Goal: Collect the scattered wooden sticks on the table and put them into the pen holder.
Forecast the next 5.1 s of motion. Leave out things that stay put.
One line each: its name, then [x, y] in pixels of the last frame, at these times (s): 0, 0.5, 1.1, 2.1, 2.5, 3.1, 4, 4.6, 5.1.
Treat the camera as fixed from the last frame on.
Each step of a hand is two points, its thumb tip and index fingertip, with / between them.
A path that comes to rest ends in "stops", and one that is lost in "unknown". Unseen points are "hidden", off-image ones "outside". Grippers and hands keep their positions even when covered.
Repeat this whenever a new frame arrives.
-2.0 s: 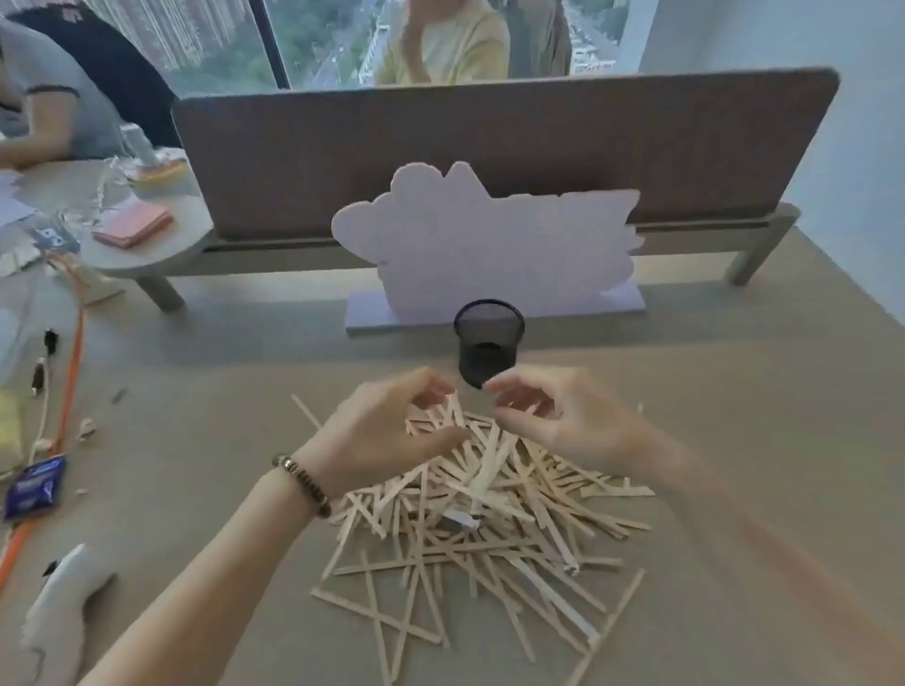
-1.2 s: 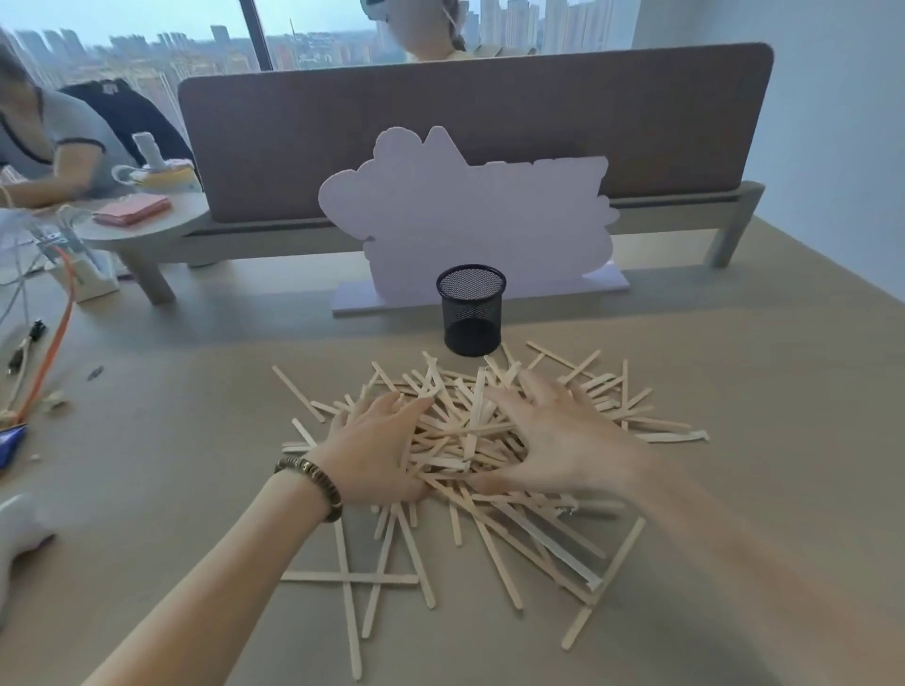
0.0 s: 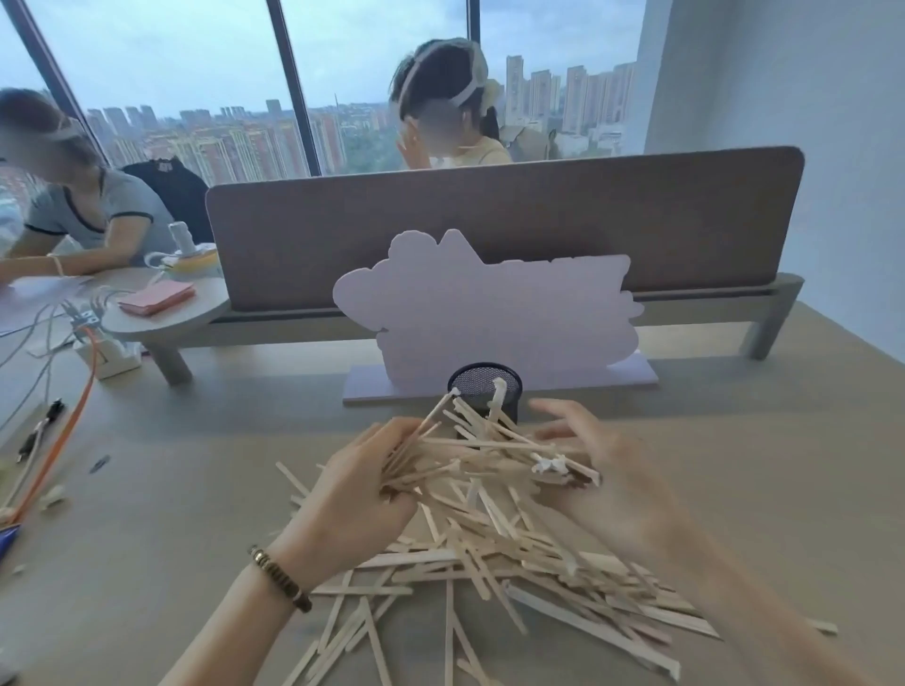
bunch of wooden sticks: [417, 455] [404, 417] [408, 431] [395, 448] [411, 473] [397, 472] [408, 497] [405, 504] [396, 496]
bunch of wooden sticks: [544, 460] [573, 409] [563, 415] [581, 452] [572, 476] [574, 476] [560, 481] [553, 490] [555, 495]
left hand: [403, 490]/[440, 440] [392, 458]/[388, 443] [422, 437]/[427, 443] [440, 443]/[411, 421] [448, 460]/[420, 416] [432, 433]/[422, 444] [439, 479]/[426, 507] [438, 471]/[417, 510] [400, 437]/[409, 475]
right hand: [520, 491]/[523, 407] [546, 418]/[538, 406] [544, 420]/[531, 427] [551, 403]/[566, 477] [538, 425]/[551, 465] [538, 425]/[563, 487] [529, 423]/[546, 489] [520, 434]/[535, 483] [528, 448]/[533, 488]

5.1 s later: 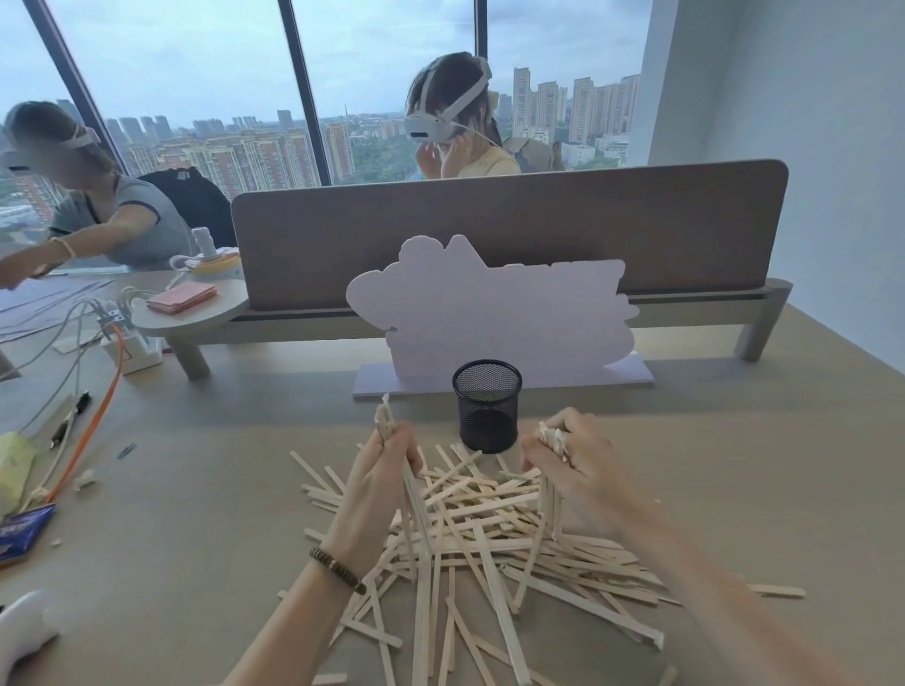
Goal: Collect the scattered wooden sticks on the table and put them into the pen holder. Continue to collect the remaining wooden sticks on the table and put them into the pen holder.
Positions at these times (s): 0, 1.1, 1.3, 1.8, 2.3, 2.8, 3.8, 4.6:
bunch of wooden sticks: [404, 474] [416, 367] [431, 341] [454, 351] [468, 370] stops
bunch of wooden sticks: [550, 478] [581, 360] [556, 337] [505, 375] stops
bunch of wooden sticks: hidden hidden hidden hidden hidden hidden [452, 508] [421, 439]
bunch of wooden sticks: hidden hidden hidden hidden hidden hidden [538, 516] [537, 439]
left hand: [408, 422]/[416, 456] [415, 325]/[400, 364] [430, 305]/[421, 349] [460, 316]/[442, 346] [478, 331]/[460, 355] [480, 522]/[453, 440] [418, 522]/[451, 483] [430, 454]/[411, 406]
right hand: [525, 434]/[530, 471] [584, 322]/[588, 350] [562, 300]/[562, 329] [515, 320]/[523, 335] [558, 346]/[553, 360] [543, 511]/[540, 470] [562, 528]/[532, 502] [541, 455]/[532, 455]

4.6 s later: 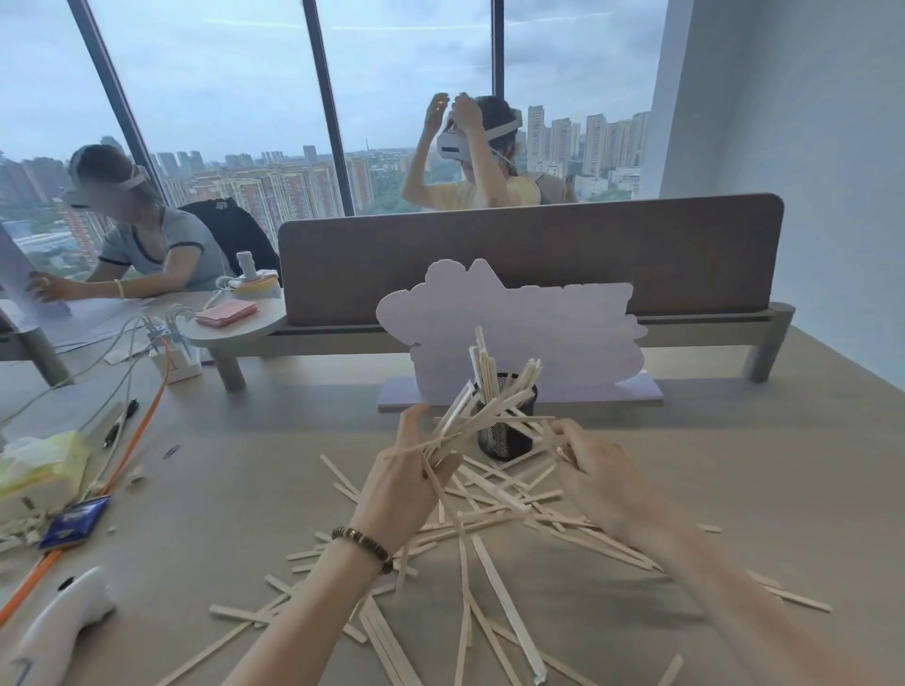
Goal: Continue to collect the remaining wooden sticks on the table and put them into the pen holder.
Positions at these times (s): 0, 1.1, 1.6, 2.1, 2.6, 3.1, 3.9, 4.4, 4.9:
bunch of wooden sticks: [445, 438] [434, 404] [468, 449] [460, 443] [461, 442] [450, 436] [438, 471] [432, 473] [425, 495]
bunch of wooden sticks: [552, 441] [586, 424] [560, 446] [550, 453] [560, 457] [558, 453] [542, 477] [546, 488] [541, 496]
left hand: [453, 452]/[437, 408] [460, 403]/[449, 457] [507, 461]/[487, 460] [505, 444]/[490, 420] [490, 421]/[460, 470] [479, 412]/[456, 455] [469, 432]/[456, 479] [465, 433]/[440, 472] [437, 443]/[438, 475]
right hand: [555, 455]/[546, 455] [553, 383]/[588, 437] [515, 436]/[548, 468] [513, 451]/[545, 488] [529, 430]/[549, 480] [523, 435]/[540, 481] [510, 437]/[532, 488] [520, 431]/[531, 488] [530, 453]/[522, 479]

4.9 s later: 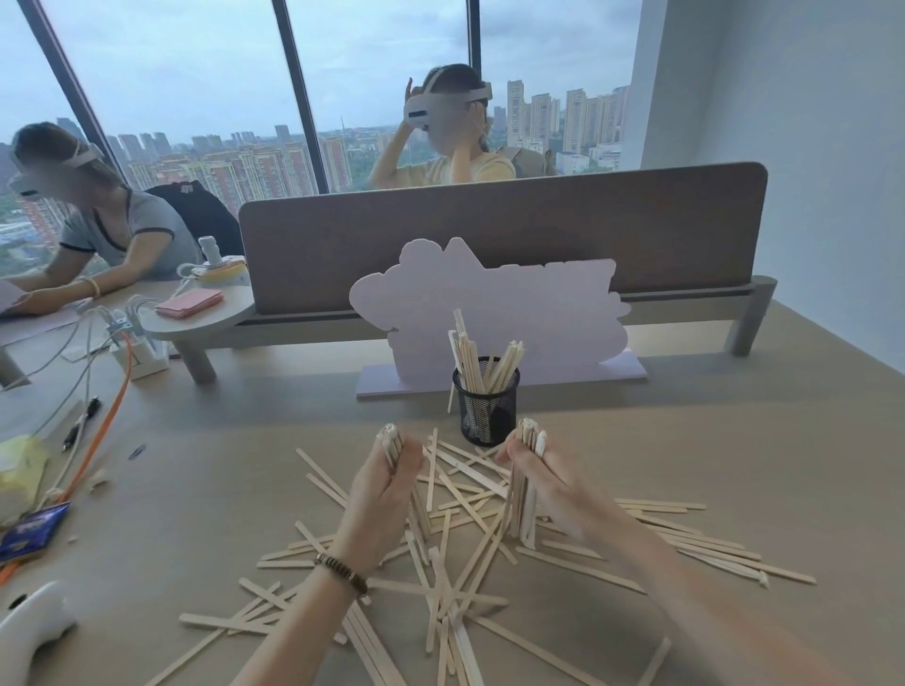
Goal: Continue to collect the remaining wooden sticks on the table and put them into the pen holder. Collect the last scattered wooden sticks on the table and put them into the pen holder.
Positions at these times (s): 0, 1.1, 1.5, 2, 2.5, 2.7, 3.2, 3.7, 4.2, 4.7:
bunch of wooden sticks: [404, 488] [443, 324] [460, 357] [470, 367] [468, 362] [468, 362] hidden hidden hidden hidden
bunch of wooden sticks: [525, 484] [529, 336] [513, 355] [505, 366] [504, 363] [504, 363] hidden hidden hidden hidden
bunch of wooden sticks: hidden hidden hidden hidden hidden hidden [476, 514] [472, 499] [490, 495] [479, 463]
bunch of wooden sticks: hidden hidden hidden hidden [615, 522] [615, 522] [625, 548] [609, 527] [583, 516] [574, 500]
left hand: [415, 434]/[418, 467] [432, 286]/[435, 332] [472, 337]/[457, 320] [460, 344]/[465, 324] [465, 363]/[423, 328] [474, 427]/[439, 377] [495, 569]/[473, 464] [455, 518]/[462, 484] [463, 513]/[477, 497] [470, 475]/[473, 480]
right hand: [512, 440]/[505, 467] [539, 301]/[529, 321] [509, 330]/[515, 345] [519, 347]/[507, 326] [522, 355]/[527, 319] [531, 428]/[532, 407] [595, 564]/[597, 538] [605, 510]/[582, 508] [586, 511]/[564, 498] [555, 500]/[557, 496]

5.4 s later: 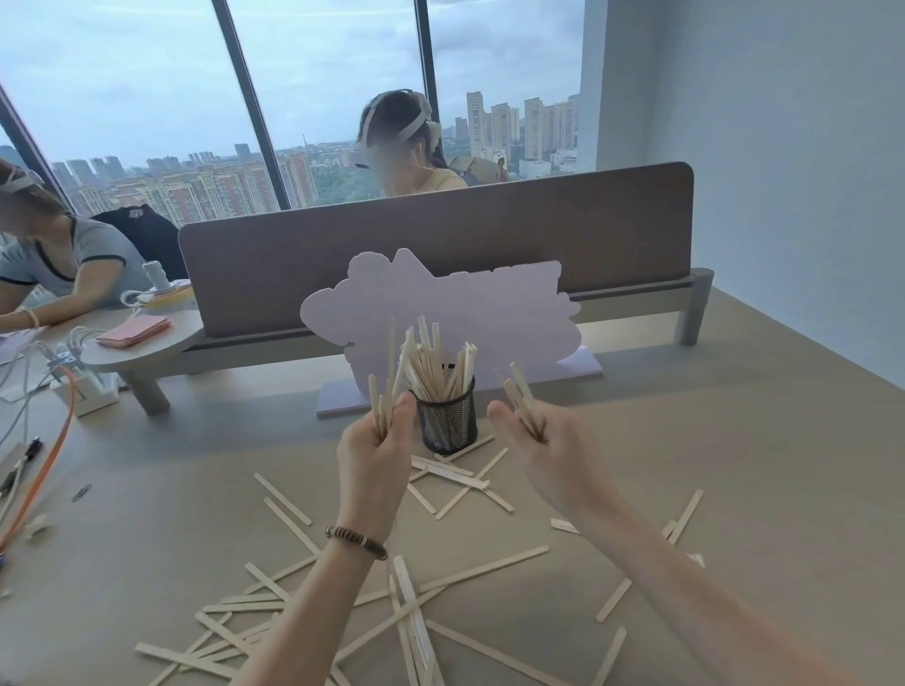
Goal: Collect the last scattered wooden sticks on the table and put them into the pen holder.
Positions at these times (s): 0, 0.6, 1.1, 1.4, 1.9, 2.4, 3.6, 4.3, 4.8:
bunch of wooden sticks: [386, 410] [400, 448] [412, 479] [407, 479] [422, 496] [391, 413] [419, 371] hidden hidden
bunch of wooden sticks: [529, 417] [535, 464] [526, 475] [529, 476] [523, 479] [511, 397] [455, 369] hidden hidden
left hand: [412, 393]/[384, 448] [426, 426]/[416, 488] [429, 428]/[419, 482] [420, 411]/[409, 460] [422, 450]/[426, 480] [380, 386]/[385, 405] [422, 375]/[380, 343] [402, 508]/[422, 472] [402, 538]/[411, 487]
right hand: [492, 405]/[546, 444] [496, 417]/[532, 466] [474, 437]/[516, 477] [489, 418]/[529, 458] [501, 444]/[500, 472] [507, 371]/[507, 392] [467, 354]/[456, 332] [571, 521]/[541, 478] [691, 566]/[620, 509]

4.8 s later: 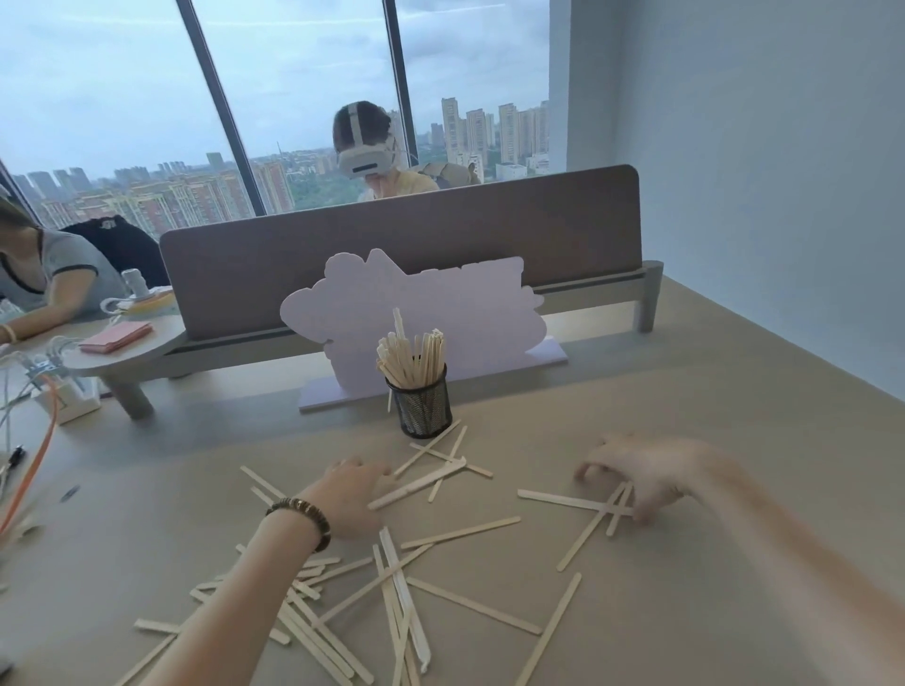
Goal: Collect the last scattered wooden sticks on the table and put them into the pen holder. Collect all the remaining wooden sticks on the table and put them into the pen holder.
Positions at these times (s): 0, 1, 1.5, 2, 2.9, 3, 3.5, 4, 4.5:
bunch of wooden sticks: hidden [342, 606] [348, 596] [364, 605] [366, 565] [369, 561] [362, 563] [360, 561] [351, 565]
bunch of wooden sticks: [601, 509] [490, 529] [461, 526] [438, 559] [462, 532] [465, 530] [471, 534] [481, 538] [480, 536]
left hand: [382, 514]/[391, 468] [339, 573]/[369, 499] [376, 541]/[340, 506] [386, 559]/[330, 523] [359, 587]/[359, 539] [357, 582]/[360, 537] [349, 569]/[360, 538] [339, 559]/[355, 543] [330, 567]/[348, 549]
right hand: [639, 520]/[580, 477] [493, 574]/[473, 511] [460, 530]/[467, 512] [406, 624]/[437, 533] [478, 544]/[479, 533] [479, 548]/[479, 520] [469, 546]/[465, 512] [481, 536]/[481, 523] [507, 527]/[480, 517]

